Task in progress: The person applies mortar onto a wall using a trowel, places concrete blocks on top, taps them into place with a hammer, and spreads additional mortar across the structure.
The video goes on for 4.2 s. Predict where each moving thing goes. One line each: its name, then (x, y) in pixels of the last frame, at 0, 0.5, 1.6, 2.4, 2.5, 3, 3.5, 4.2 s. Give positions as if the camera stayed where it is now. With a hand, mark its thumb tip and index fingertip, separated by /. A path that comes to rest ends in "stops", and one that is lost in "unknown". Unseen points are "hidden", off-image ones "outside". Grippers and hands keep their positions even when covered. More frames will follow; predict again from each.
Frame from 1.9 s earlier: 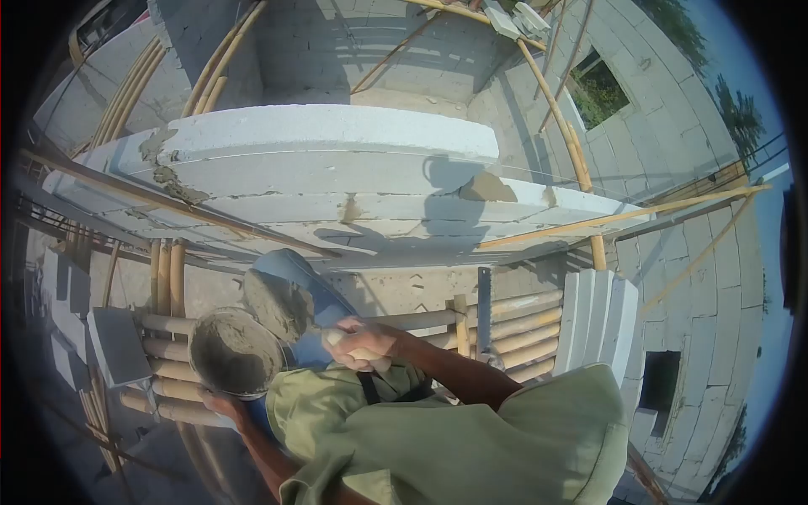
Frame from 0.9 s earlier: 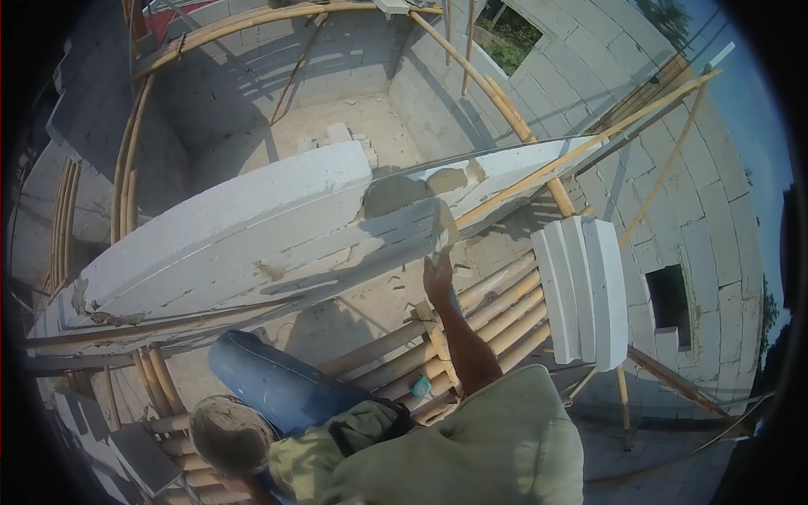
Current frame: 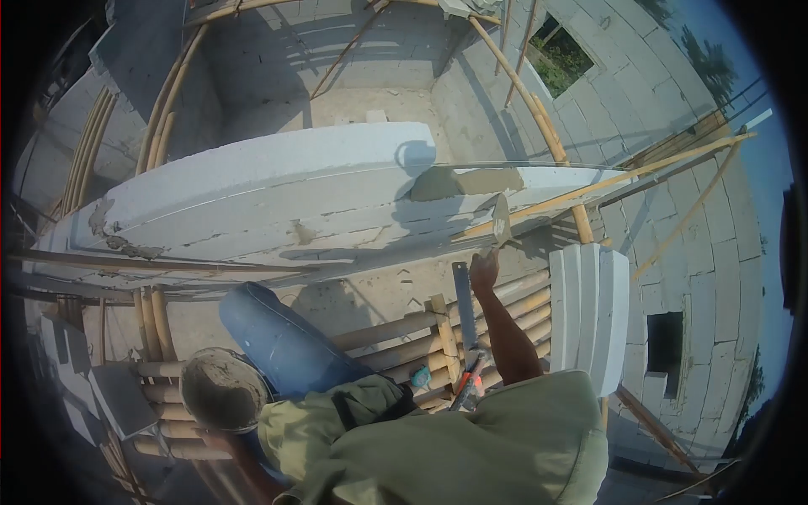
mortar trowel: (500, 227) (218, 393) (488, 239) (528, 207) (533, 196) (533, 193) (546, 196) (472, 216)
left hand: (202, 410)/(197, 408) (191, 429)/(210, 427) (206, 411)/(204, 407) (207, 397)/(201, 395) (207, 394)/(201, 392) (208, 394)/(200, 392) (210, 394)/(202, 391) (206, 422)/(196, 413)
right hand: (477, 251)/(491, 239) (239, 392)/(240, 385) (479, 273)/(477, 275) (510, 233)/(524, 225) (530, 228)/(539, 217) (530, 223)/(537, 210) (527, 215)/(541, 207) (452, 239)/(464, 228)

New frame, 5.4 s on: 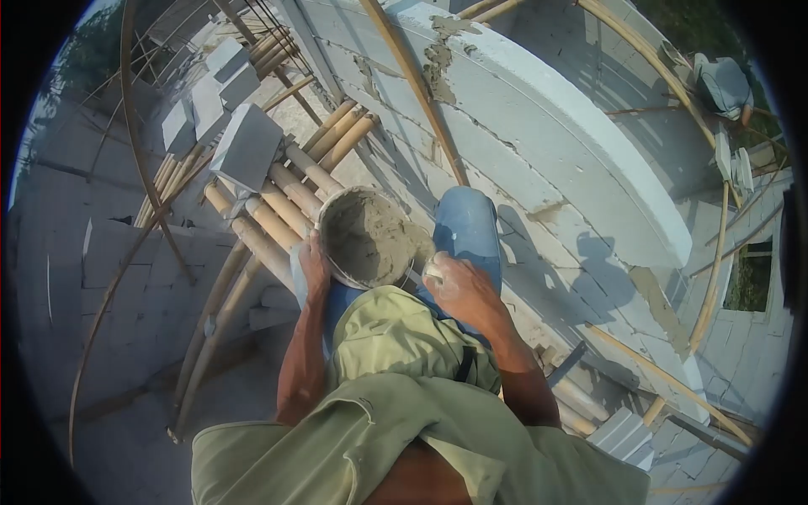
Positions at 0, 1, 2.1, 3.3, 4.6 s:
mortar trowel: (407, 252) (612, 317) (656, 338) (567, 333) (482, 275)
mortar bucket: (365, 237) (373, 238) hidden (365, 238) (378, 221)
right hand: (431, 276)/(441, 267) (584, 347)/(583, 343) (635, 353)/(647, 351) (553, 329)/(557, 329) (491, 349)/(476, 347)

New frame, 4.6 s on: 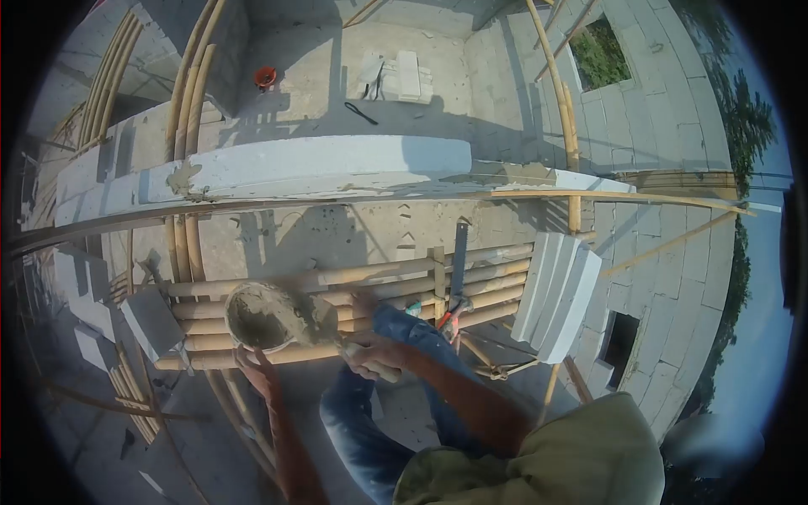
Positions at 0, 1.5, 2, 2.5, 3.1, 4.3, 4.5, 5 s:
mortar trowel: (322, 328) (446, 180) (414, 197) (433, 210) (302, 321) hidden hidden hidden
left hand: (254, 345)/(241, 342) (380, 160)/(384, 141) (385, 159)/(389, 140) (378, 161)/(378, 139) (374, 158)/(376, 140) (509, 298)/(500, 279) (542, 300)/(530, 290) (573, 306)/(555, 297)
right hand: (352, 358)/(349, 358) (457, 212)/(457, 201) (401, 214)/(412, 206) (419, 232)/(425, 230) (295, 343)/(293, 343) (579, 315)/(587, 318) (579, 314)/(580, 319) (571, 321)/(566, 327)

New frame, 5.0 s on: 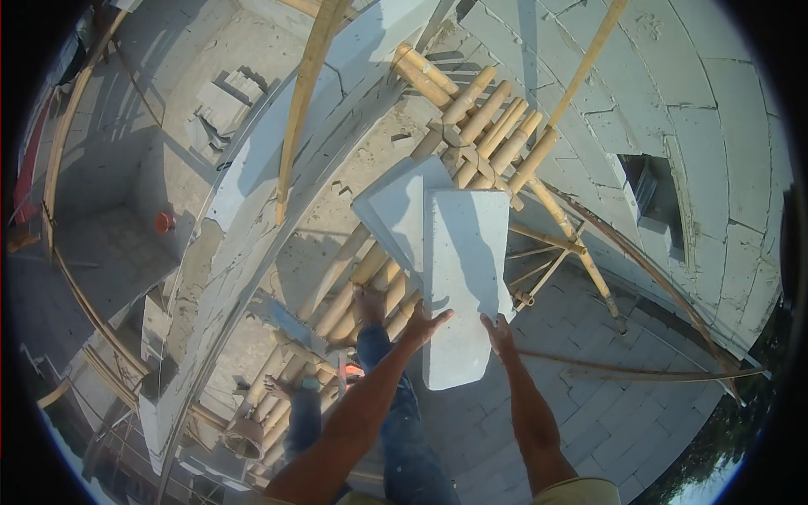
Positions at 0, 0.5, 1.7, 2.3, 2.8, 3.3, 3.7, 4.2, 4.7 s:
white concrete block: (465, 280) (465, 290) (111, 383) (145, 343) (151, 342) (156, 340) (154, 342) (152, 352) (134, 360)
left hand: (452, 309)/(427, 295) (451, 311)/(429, 300) (309, 454)/(296, 451) (302, 459)/(295, 457) (300, 457)/(294, 456) (302, 455)/(294, 454) (300, 455)/(291, 453) (289, 455)/(279, 450) (162, 378)/(127, 363)
right hand: (481, 312)/(491, 309) (503, 309)/(488, 303) (133, 442)/(77, 398) (147, 343)/(117, 325) (156, 339)/(126, 325) (162, 334)/(131, 318) (167, 336)/(134, 318) (164, 342)/(133, 328) (153, 378)/(129, 360)

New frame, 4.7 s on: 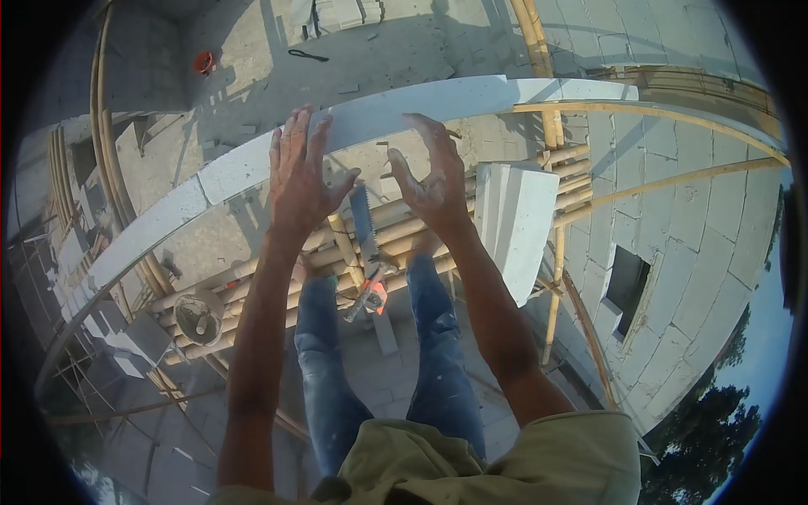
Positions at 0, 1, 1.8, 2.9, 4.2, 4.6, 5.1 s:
white concrete block: (360, 122) (397, 77) (391, 89) (395, 100) (363, 126) (355, 126) (360, 123)
claw hammer: (366, 288) (373, 287) (462, 210) (502, 142) (525, 179) (481, 140) (471, 134)
left hand: (346, 170)/(329, 117) (364, 137)/(367, 88) (366, 136)/(364, 90) (375, 138)/(367, 88) (375, 138)/(350, 95) stops
right hand: (387, 160)/(399, 119) (441, 222)/(446, 218) (476, 197)/(468, 195) (501, 126)/(503, 126) (512, 165)/(520, 167) (470, 138)/(478, 135) (456, 135)/(461, 125)

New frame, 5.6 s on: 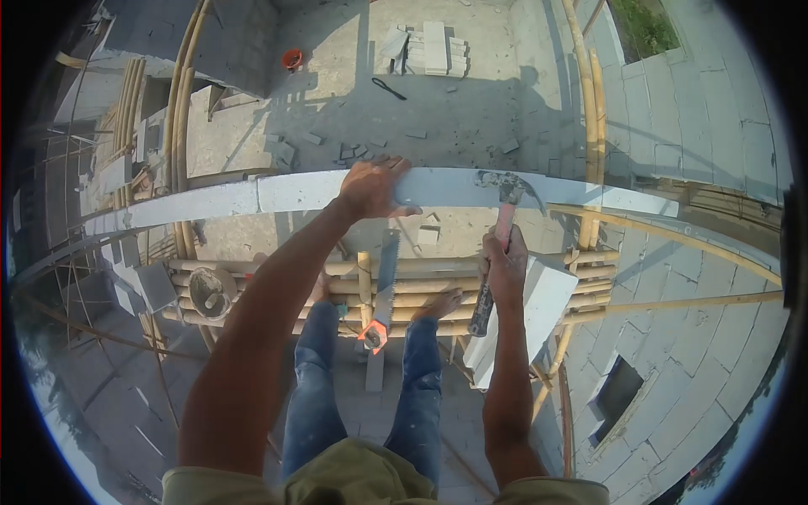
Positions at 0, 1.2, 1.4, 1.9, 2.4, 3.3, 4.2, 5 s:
white concrete block: (417, 187) (455, 181) (420, 182) (418, 180) (410, 177) stops
claw hammer: (500, 240) (578, 236) (570, 236) (490, 231) (389, 211) (361, 183) stops
left hand: (416, 211)/(407, 165) (407, 205)/(406, 161) (413, 209)/(407, 164) (414, 208)/(401, 168) (358, 283)/(346, 252) (344, 348)/(343, 329) (240, 308)/(226, 301) (219, 293)/(220, 300)
right hand: (495, 236)/(496, 232) (585, 225)/(580, 224) (572, 236)/(573, 214) (483, 242)/(487, 230) (390, 226)/(388, 198) (422, 380)/(436, 369) (405, 408)/(409, 396) (404, 411)/(411, 403)

